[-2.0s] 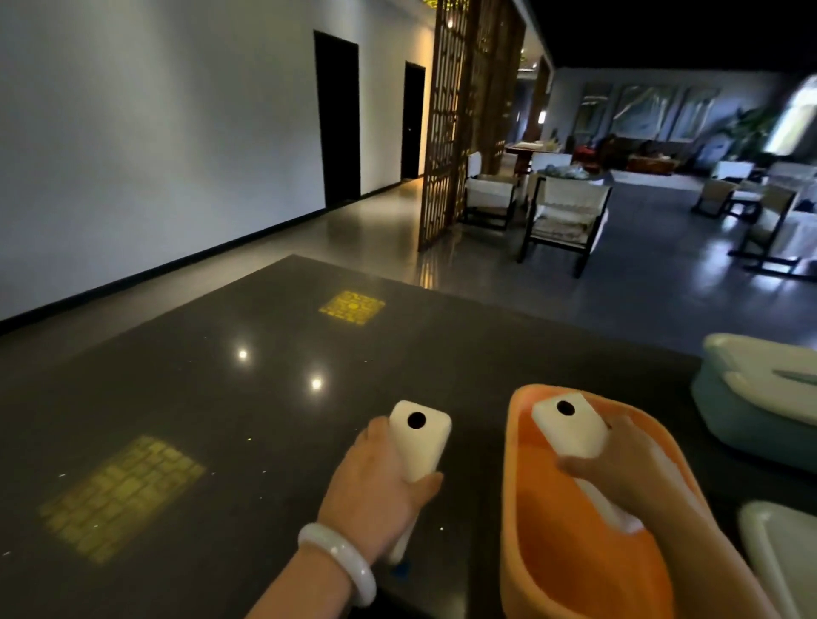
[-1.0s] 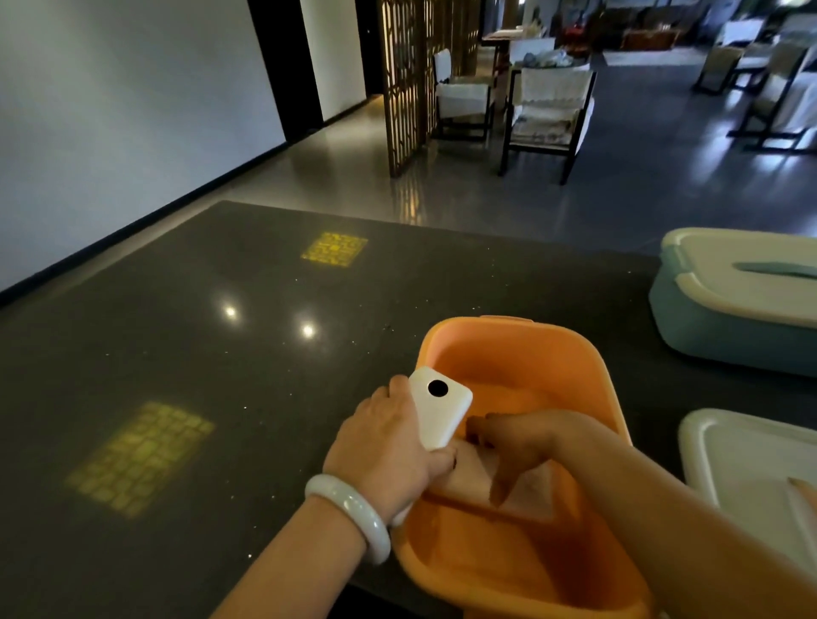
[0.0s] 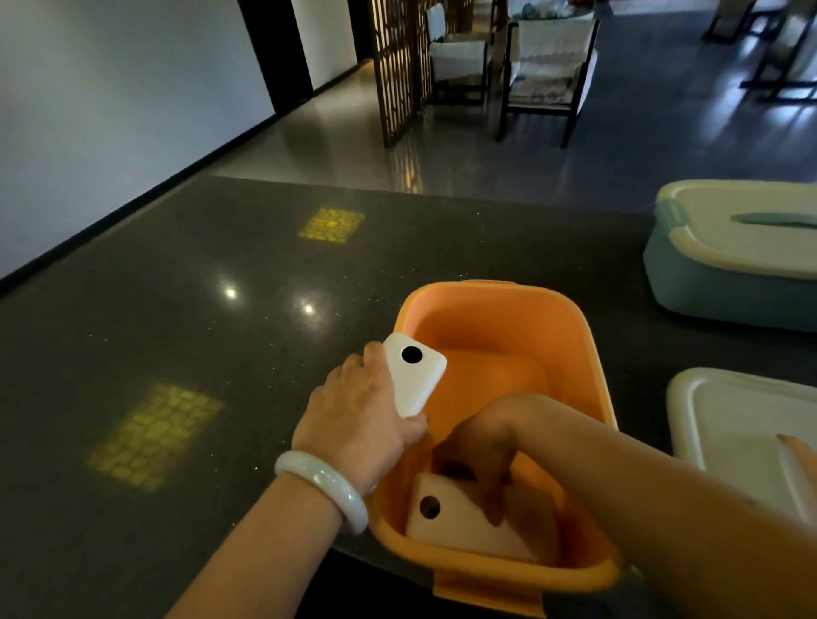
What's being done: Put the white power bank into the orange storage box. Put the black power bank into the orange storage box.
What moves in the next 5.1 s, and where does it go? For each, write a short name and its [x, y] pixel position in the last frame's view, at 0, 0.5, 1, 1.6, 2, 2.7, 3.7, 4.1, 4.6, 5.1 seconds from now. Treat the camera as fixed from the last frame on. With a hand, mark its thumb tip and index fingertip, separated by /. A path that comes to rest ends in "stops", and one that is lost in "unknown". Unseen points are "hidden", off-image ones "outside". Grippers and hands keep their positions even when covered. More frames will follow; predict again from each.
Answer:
white power bank marked 35W: [406, 393] [394, 379] [451, 370] [488, 468] [494, 507] [488, 513] [486, 515] [481, 505] stops
left hand: [431, 407]/[387, 339] [436, 388]/[380, 332] [443, 370]/[413, 342] [392, 369]/[392, 353] [392, 370]/[388, 355] [391, 371]/[386, 353] [393, 370]/[393, 355] [381, 366]/[384, 355] [94, 481]/[105, 465] outside
right hand: [487, 519]/[441, 482] [429, 383]/[400, 375] [461, 334]/[444, 328] [467, 436]/[453, 431] [477, 468]/[461, 458] [471, 481]/[457, 472] [468, 483]/[447, 473] [439, 414]/[427, 410] [122, 429]/[105, 422] outside

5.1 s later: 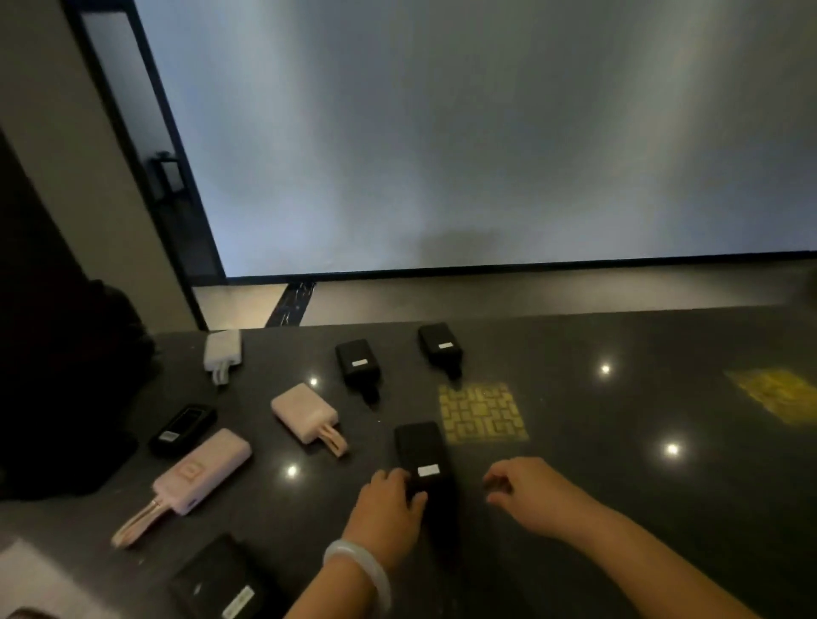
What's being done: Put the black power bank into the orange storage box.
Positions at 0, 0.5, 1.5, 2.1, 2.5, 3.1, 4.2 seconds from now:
long black power bank with strap: [423, 456] [432, 439] [415, 425] [453, 502] [759, 603] outside outside
black power bank with strap: [439, 343] [439, 343] [485, 425] [564, 491] outside hidden outside
left hand: [427, 491]/[416, 472] [453, 446]/[410, 402] [438, 427]/[406, 384] [484, 520]/[450, 451] outside/[762, 515] unknown
right hand: [484, 496]/[475, 479] [468, 412]/[477, 397] [472, 456]/[498, 413] [541, 511]/[594, 471] outside unknown

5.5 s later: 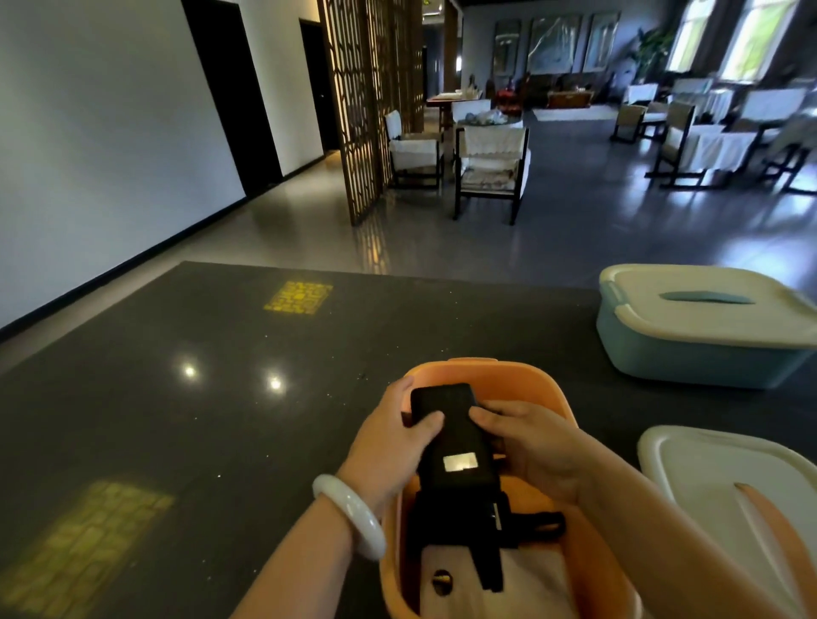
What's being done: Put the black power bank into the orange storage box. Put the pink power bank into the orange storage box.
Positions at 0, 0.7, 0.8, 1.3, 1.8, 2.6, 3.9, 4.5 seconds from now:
long black power bank with strap: [453, 444] [470, 425] [469, 432] [461, 498] [462, 509] [463, 512] hidden hidden
left hand: [442, 409]/[419, 373] [407, 420]/[401, 405] [397, 431]/[398, 417] [399, 445]/[412, 459] [401, 445]/[412, 459] [402, 444]/[412, 461] [138, 602]/[149, 590] outside
right hand: [470, 413]/[448, 413] [455, 461]/[458, 413] [458, 466]/[456, 424] [467, 524]/[448, 466] [464, 508]/[437, 469] [471, 515]/[442, 487] [241, 541]/[211, 495] outside

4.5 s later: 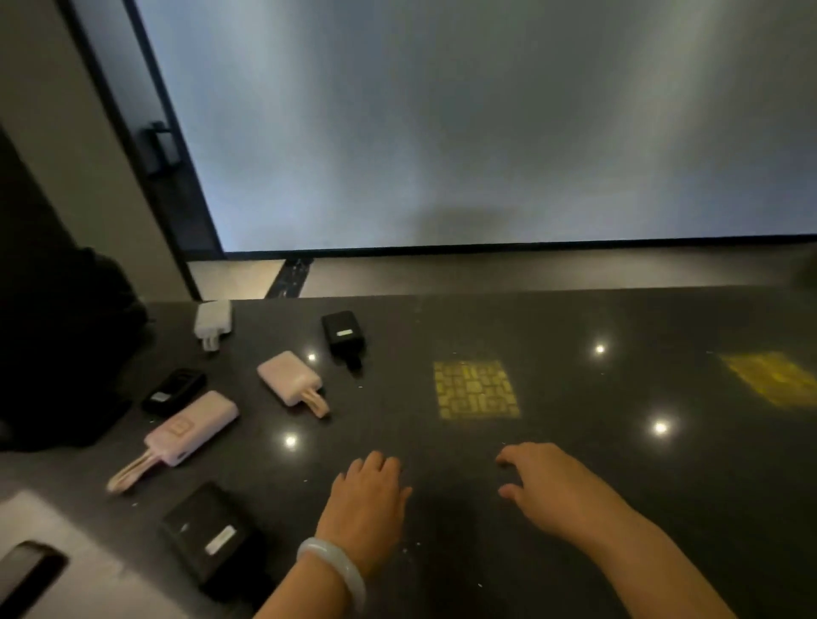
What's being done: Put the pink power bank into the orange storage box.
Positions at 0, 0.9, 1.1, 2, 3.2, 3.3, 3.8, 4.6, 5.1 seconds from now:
black power bank with strap: [342, 332] [342, 332] [342, 332] [345, 336] [375, 438] [387, 453] [584, 492] hidden outside
chunky black power bank with label: [211, 531] [206, 492] [217, 468] [262, 400] [256, 479] [272, 480] [467, 505] outside outside
left hand: [414, 479]/[406, 460] [263, 482]/[230, 466] [272, 465]/[251, 446] [301, 413]/[285, 394] [319, 481]/[268, 444] [334, 492]/[286, 443] [492, 511]/[456, 448] outside outside
right hand: [493, 484]/[487, 451] [315, 429]/[323, 408] [319, 424]/[325, 407] [347, 364]/[366, 330] [362, 459]/[394, 415] [377, 478]/[408, 429] [561, 523]/[598, 464] unknown

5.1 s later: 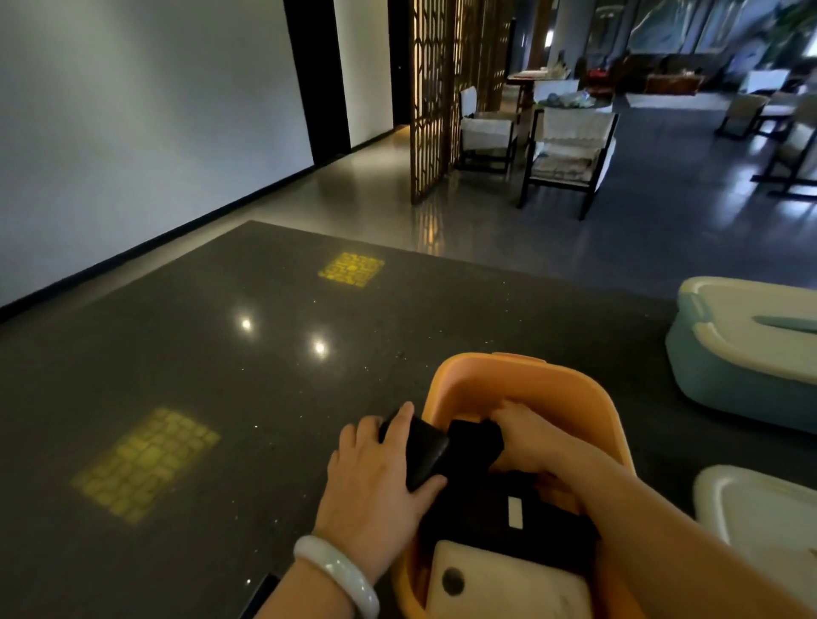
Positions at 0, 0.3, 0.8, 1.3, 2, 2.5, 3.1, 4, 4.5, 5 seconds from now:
chunky black power bank with label: [411, 453] [411, 450] [417, 448] [427, 427] [474, 412] [500, 389] [481, 434] [476, 451] stops
left hand: [446, 465]/[411, 385] [446, 471]/[411, 384] [445, 469]/[409, 381] [460, 444]/[426, 363] [461, 410]/[451, 381] [436, 400]/[438, 376] [434, 416]/[431, 389] [433, 417]/[435, 392] [433, 418]/[439, 395] [357, 410]/[347, 391]
right hand: [479, 454]/[479, 444] [482, 464]/[470, 430] [483, 469]/[467, 430] [462, 417]/[449, 407] [480, 421]/[483, 380] [496, 426]/[488, 353] [489, 459]/[472, 404] [489, 456]/[467, 418] [489, 457]/[467, 420] [397, 374]/[386, 354]

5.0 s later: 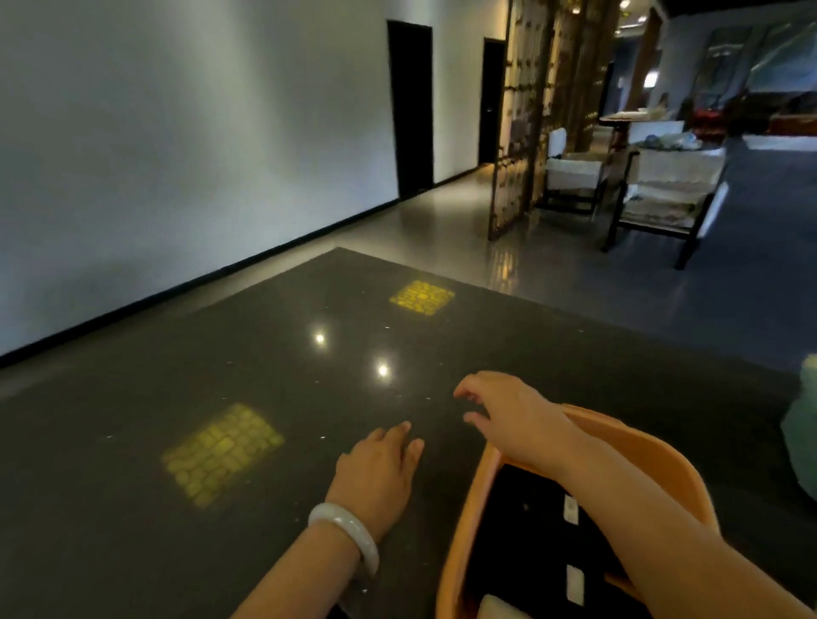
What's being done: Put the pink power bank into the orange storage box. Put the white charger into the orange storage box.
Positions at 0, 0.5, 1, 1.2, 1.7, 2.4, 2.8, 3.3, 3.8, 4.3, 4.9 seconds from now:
small pink power bank with strap: hidden outside outside outside outside outside outside [122, 510] [480, 414] [550, 475] [538, 495]
long pink power bank with sticker: hidden outside outside outside outside outside outside outside [377, 460] [466, 475] [467, 479]
left hand: [419, 440]/[410, 419] [96, 563]/[78, 536] outside outside outside outside outside [3, 603]/outside [406, 473]/[357, 412] [498, 495]/[449, 419] [495, 498]/[446, 419]
right hand: [461, 410]/[452, 389] [164, 519]/[154, 491] outside outside outside outside outside [61, 564]/[121, 471] [458, 450]/[485, 370] [533, 501]/[531, 439] [535, 534]/[528, 448]

